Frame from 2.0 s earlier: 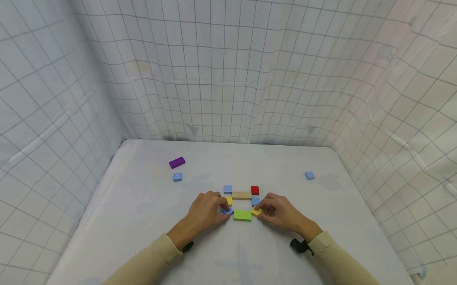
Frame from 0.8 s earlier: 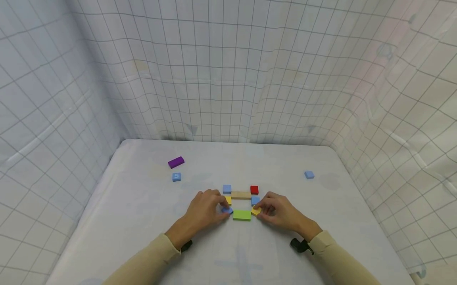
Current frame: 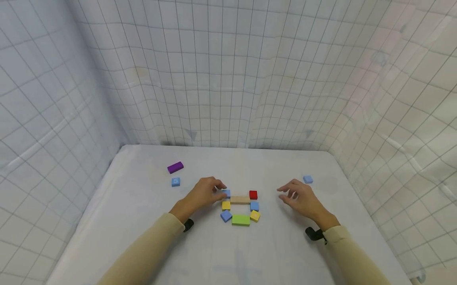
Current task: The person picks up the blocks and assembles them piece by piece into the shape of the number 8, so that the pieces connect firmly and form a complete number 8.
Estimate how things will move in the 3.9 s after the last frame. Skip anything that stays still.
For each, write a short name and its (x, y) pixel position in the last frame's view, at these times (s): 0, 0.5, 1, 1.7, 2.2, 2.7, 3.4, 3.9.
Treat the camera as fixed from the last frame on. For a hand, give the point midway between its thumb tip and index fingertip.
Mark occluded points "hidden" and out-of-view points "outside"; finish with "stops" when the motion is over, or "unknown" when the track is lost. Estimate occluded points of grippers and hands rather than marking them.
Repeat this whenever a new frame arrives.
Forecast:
light blue square block: (308, 179) (308, 179) (308, 179) (306, 180) (299, 182) (289, 183) (278, 185) (270, 186)
right hand: (272, 195) (294, 180) (300, 179) (298, 182) (290, 182) (281, 184) (270, 186) (263, 187)

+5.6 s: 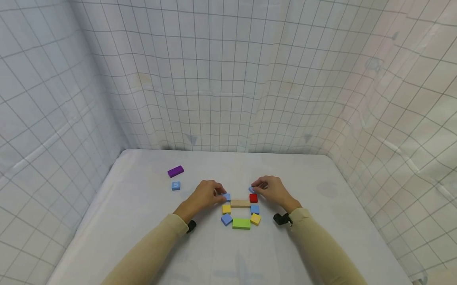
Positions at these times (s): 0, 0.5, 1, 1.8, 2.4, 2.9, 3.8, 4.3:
left hand: (219, 198) (219, 198) (219, 197) (219, 197) (210, 189) (183, 180) (169, 188) (169, 188)

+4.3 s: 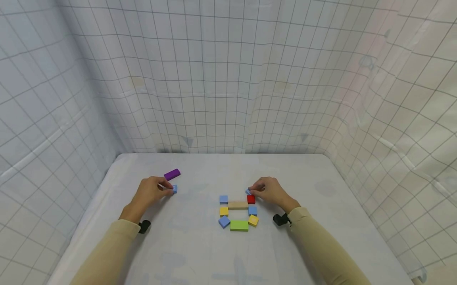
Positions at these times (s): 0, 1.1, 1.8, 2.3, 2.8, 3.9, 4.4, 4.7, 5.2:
light blue square block: (174, 189) (182, 189) (193, 188) (200, 188) (207, 188) (219, 189) (223, 190) stops
left hand: (165, 192) (176, 188) (186, 187) (193, 187) (200, 187) (212, 187) (216, 187) stops

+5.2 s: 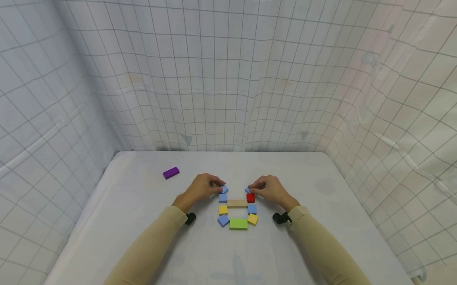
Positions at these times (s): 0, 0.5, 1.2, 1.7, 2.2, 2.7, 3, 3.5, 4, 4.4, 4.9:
purple rectangular block: (171, 173) (171, 173) (171, 173) (171, 173) (171, 173) (171, 172) (171, 173) (172, 173) (177, 174) (183, 174) (192, 175)
left hand: (216, 187) (217, 187) (214, 186) (200, 178) (182, 171) (168, 172) (166, 174) (166, 174) (171, 175) (176, 175) (185, 176)

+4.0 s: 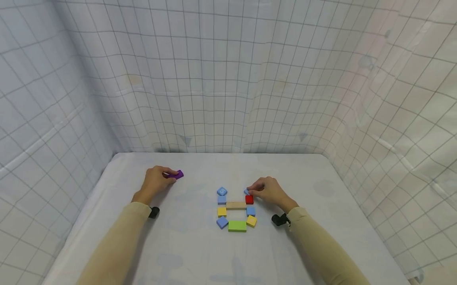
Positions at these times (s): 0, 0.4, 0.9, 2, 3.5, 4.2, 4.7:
purple rectangular block: (176, 175) (182, 175) (190, 176) (210, 178) (230, 181) (234, 185) (235, 188)
left hand: (169, 176) (175, 176) (184, 177) (204, 179) (223, 179) (227, 183) (228, 186)

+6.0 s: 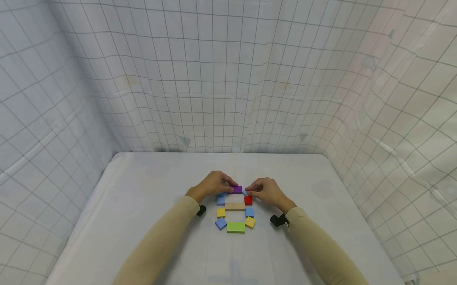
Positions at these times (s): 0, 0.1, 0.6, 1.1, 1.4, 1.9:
left hand: (228, 188) (228, 188) (226, 185) (213, 188) stops

